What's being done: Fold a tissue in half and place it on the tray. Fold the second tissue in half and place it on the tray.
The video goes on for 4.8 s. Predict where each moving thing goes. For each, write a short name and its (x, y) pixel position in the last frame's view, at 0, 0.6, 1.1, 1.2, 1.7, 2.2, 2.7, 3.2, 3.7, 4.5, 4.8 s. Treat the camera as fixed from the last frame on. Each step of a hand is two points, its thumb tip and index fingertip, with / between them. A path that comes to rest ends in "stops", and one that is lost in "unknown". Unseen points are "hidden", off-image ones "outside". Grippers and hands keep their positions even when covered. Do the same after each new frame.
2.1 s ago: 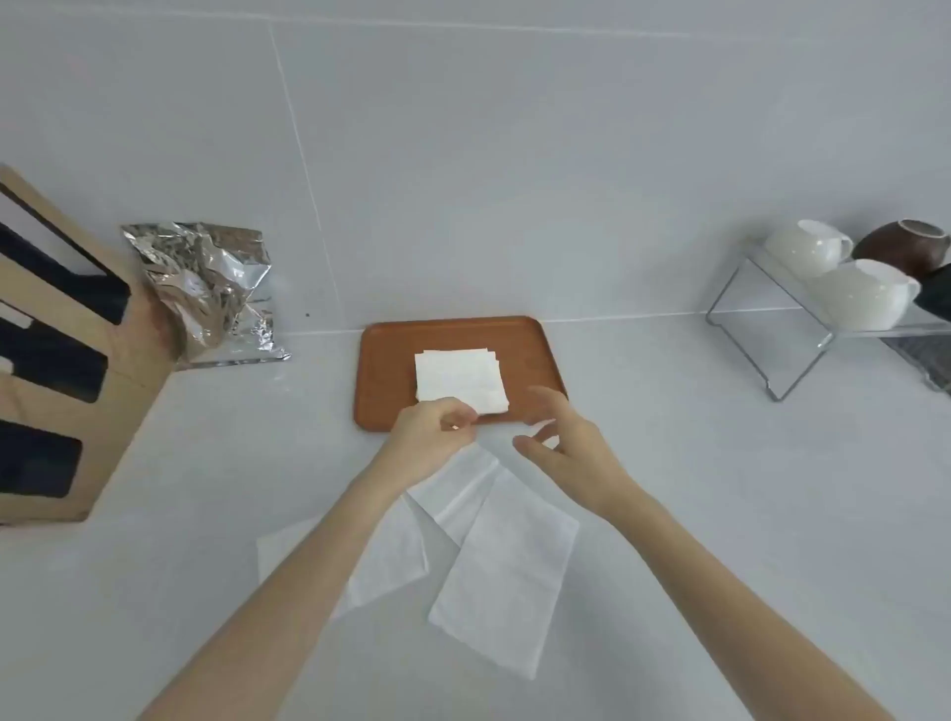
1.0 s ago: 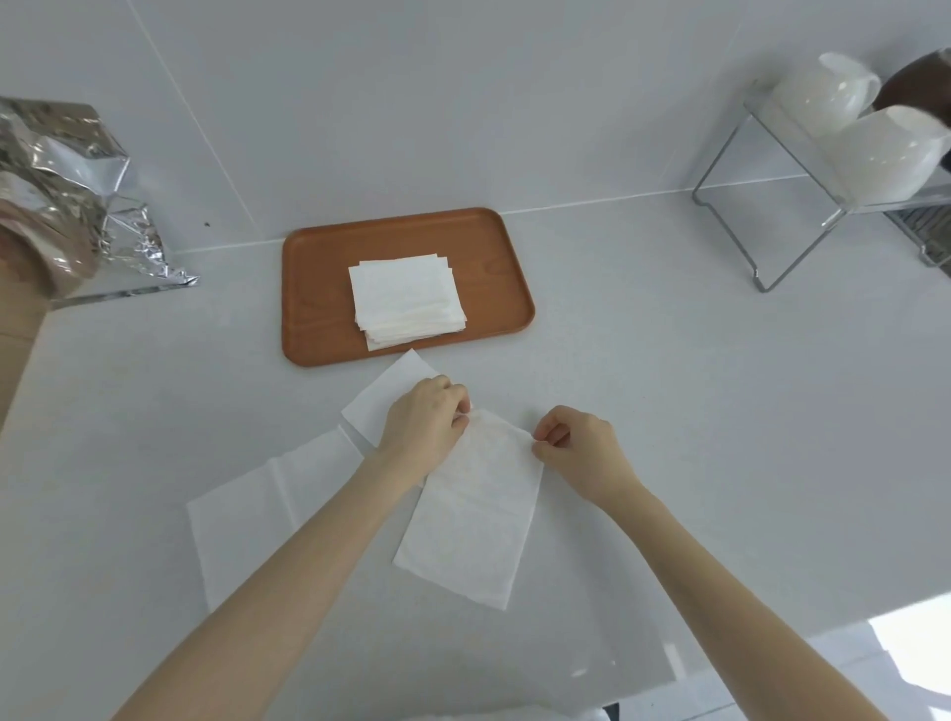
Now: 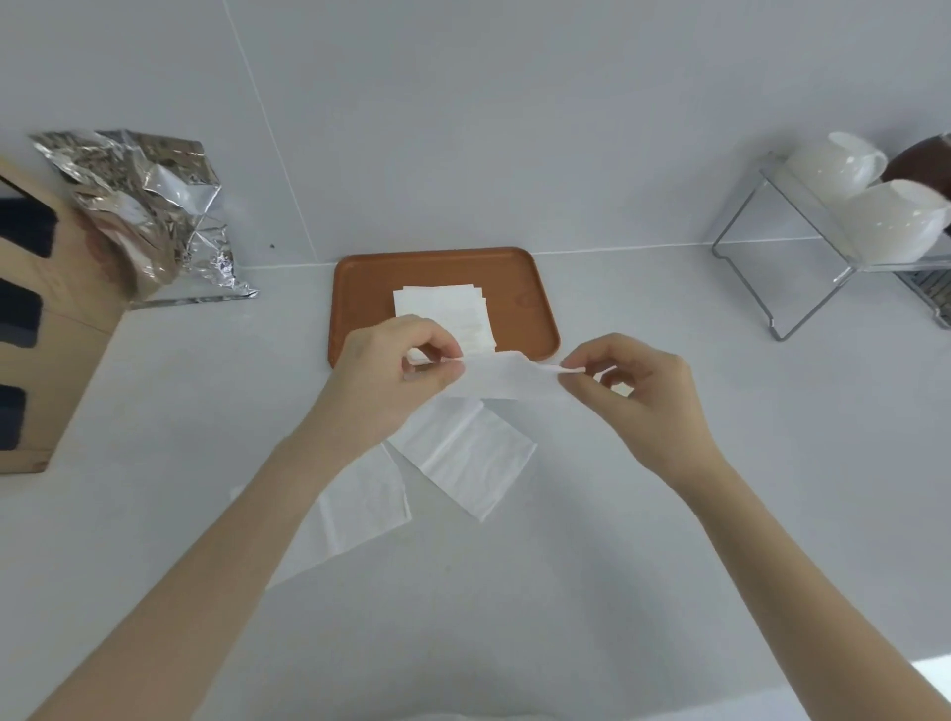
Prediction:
white paper tissue: (502, 376) (510, 452) (511, 451) (506, 452) (505, 444) (467, 330) (442, 315) stops
white paper tissue: (458, 447) (458, 447) (458, 447) (458, 447) (458, 447) (458, 447) (458, 447) (458, 447) (449, 387) (438, 369) (453, 412)
left hand: (458, 364)/(460, 363) (470, 437)/(475, 435) (481, 451)/(484, 443) (482, 471)/(482, 462) (477, 477)/(478, 481) (428, 316)/(435, 303) (405, 286)/(407, 283) (402, 364)/(399, 364) (394, 398)/(396, 401) (425, 362)/(435, 358) (426, 389)/(432, 385)
right hand: (566, 375)/(566, 376) (560, 444)/(557, 442) (549, 447)/(542, 432) (547, 477)/(545, 468) (548, 464)/(546, 474) (505, 298)/(497, 299) (471, 275)/(467, 279) (451, 344)/(444, 347) (457, 389)/(459, 386) (514, 375)/(516, 371) (500, 389)/(503, 381)

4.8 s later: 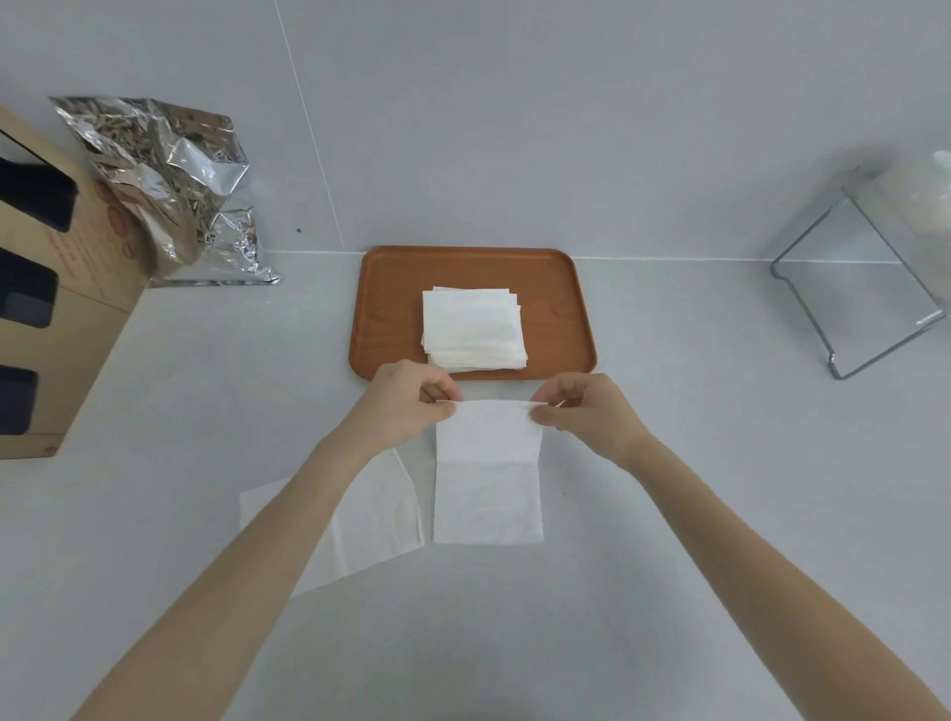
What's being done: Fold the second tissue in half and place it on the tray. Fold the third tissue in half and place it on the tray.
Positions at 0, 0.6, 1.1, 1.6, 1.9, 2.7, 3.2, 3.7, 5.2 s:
white paper tissue: (489, 470) (494, 508) (495, 508) (491, 432) (475, 337) (472, 321) stops
white paper tissue: (339, 523) (339, 523) (339, 523) (339, 523) (339, 523) (339, 523) (333, 525) (371, 518) (474, 448)
left hand: (453, 409)/(459, 405) (454, 525)/(468, 522) (456, 455)/(459, 446) (448, 395)/(454, 397) (435, 300)/(443, 295) (419, 303)/(427, 298) (390, 461)/(399, 438) (406, 450)/(405, 449) (427, 466)/(431, 465)
right hand: (532, 416)/(537, 410) (549, 534)/(541, 530) (538, 455)/(533, 446) (536, 396)/(530, 397) (524, 304)/(514, 301) (505, 298)/(501, 282) (409, 523)/(437, 511) (457, 491)/(458, 496) (531, 467)/(531, 475)

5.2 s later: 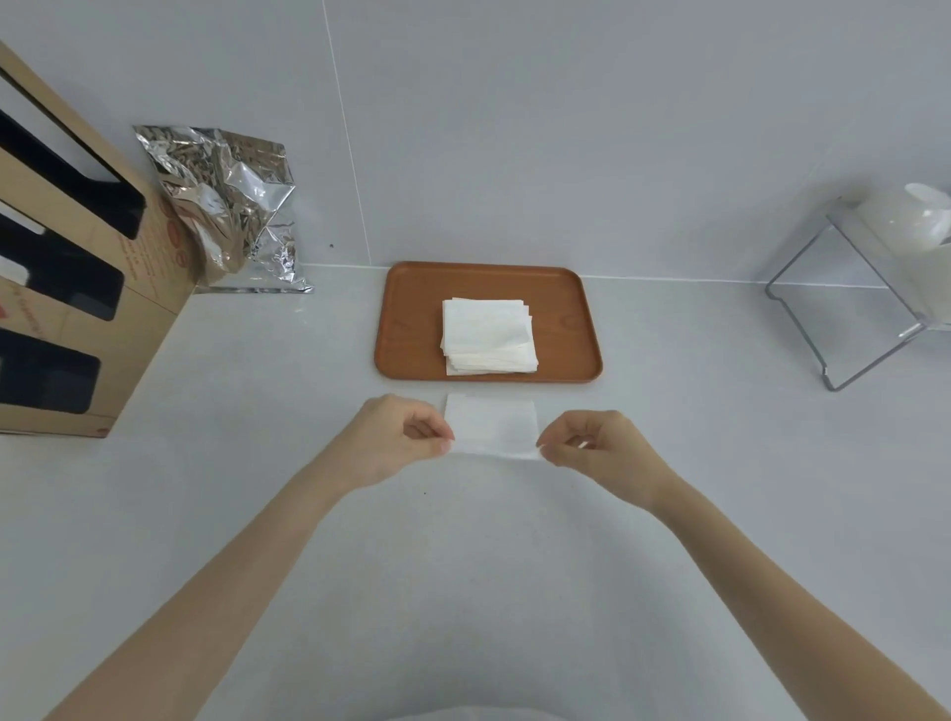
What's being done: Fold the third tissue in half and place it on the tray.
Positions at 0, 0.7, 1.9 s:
white paper tissue: (492, 428) (493, 450) (499, 354)
left hand: (448, 446)/(453, 443) (453, 421)/(460, 413) (455, 329)/(458, 327)
right hand: (542, 450)/(543, 455) (541, 424)/(534, 422) (544, 325)/(537, 329)

